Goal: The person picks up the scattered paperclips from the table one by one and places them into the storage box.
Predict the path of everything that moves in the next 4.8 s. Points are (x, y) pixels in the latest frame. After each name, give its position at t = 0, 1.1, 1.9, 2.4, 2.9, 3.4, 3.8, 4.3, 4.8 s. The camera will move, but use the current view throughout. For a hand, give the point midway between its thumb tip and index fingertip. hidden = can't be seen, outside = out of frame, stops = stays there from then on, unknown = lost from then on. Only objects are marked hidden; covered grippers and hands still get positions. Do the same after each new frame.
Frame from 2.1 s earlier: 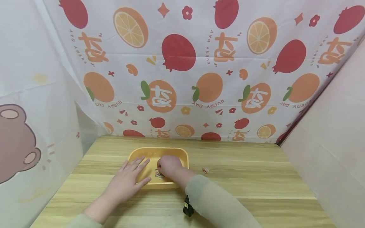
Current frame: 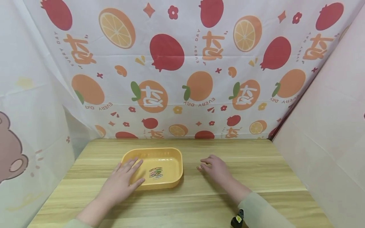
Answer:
right hand: (191, 165) (193, 171) stops

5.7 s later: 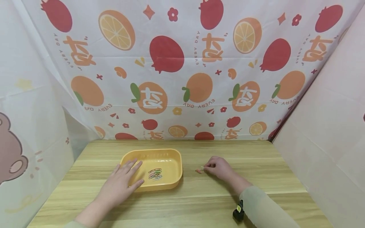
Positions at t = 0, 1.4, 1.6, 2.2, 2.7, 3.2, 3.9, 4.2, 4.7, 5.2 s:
white paperclip: (202, 167) (181, 158) (172, 157) (160, 161) (158, 165) (158, 168) (158, 169) (157, 169) hidden hidden
right hand: (194, 169) (171, 159) (164, 159) (152, 162) (148, 167) (150, 169) (150, 170) (147, 169) (149, 165) (169, 159)

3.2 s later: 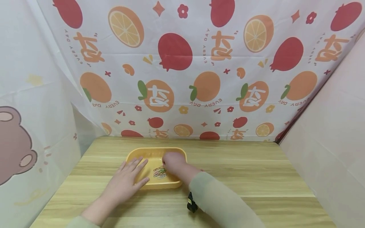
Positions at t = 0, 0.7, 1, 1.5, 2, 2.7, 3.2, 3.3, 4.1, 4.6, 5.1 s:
right hand: (155, 167) (155, 167) (152, 167) (154, 163) (175, 157) (197, 166) (194, 170) (193, 171) (194, 173) (194, 172) (196, 170)

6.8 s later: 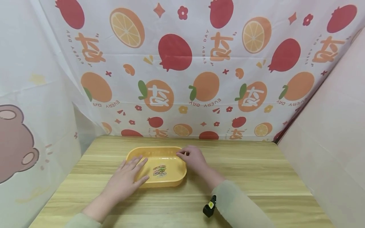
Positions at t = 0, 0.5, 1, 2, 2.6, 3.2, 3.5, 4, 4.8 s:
pink paperclip: (176, 154) (163, 158) (162, 161) stops
right hand: (167, 155) (154, 158) (152, 162) (154, 163) (156, 155) (183, 157) (196, 163) (197, 167) (192, 173)

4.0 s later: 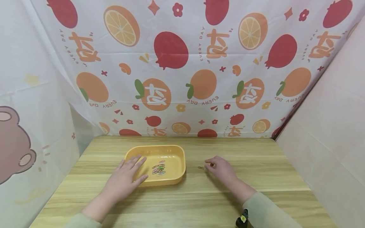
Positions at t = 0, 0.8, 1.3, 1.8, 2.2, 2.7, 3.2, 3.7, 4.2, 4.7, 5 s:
red paperclip: (201, 167) (201, 167) (200, 168) (200, 168) (200, 166) (200, 161) (190, 155) (166, 153) (159, 156) (154, 164) (153, 166)
right hand: (195, 165) (191, 171) (190, 170) (190, 170) (190, 168) (190, 164) (180, 157) (156, 155) (148, 157) (146, 165) (145, 167)

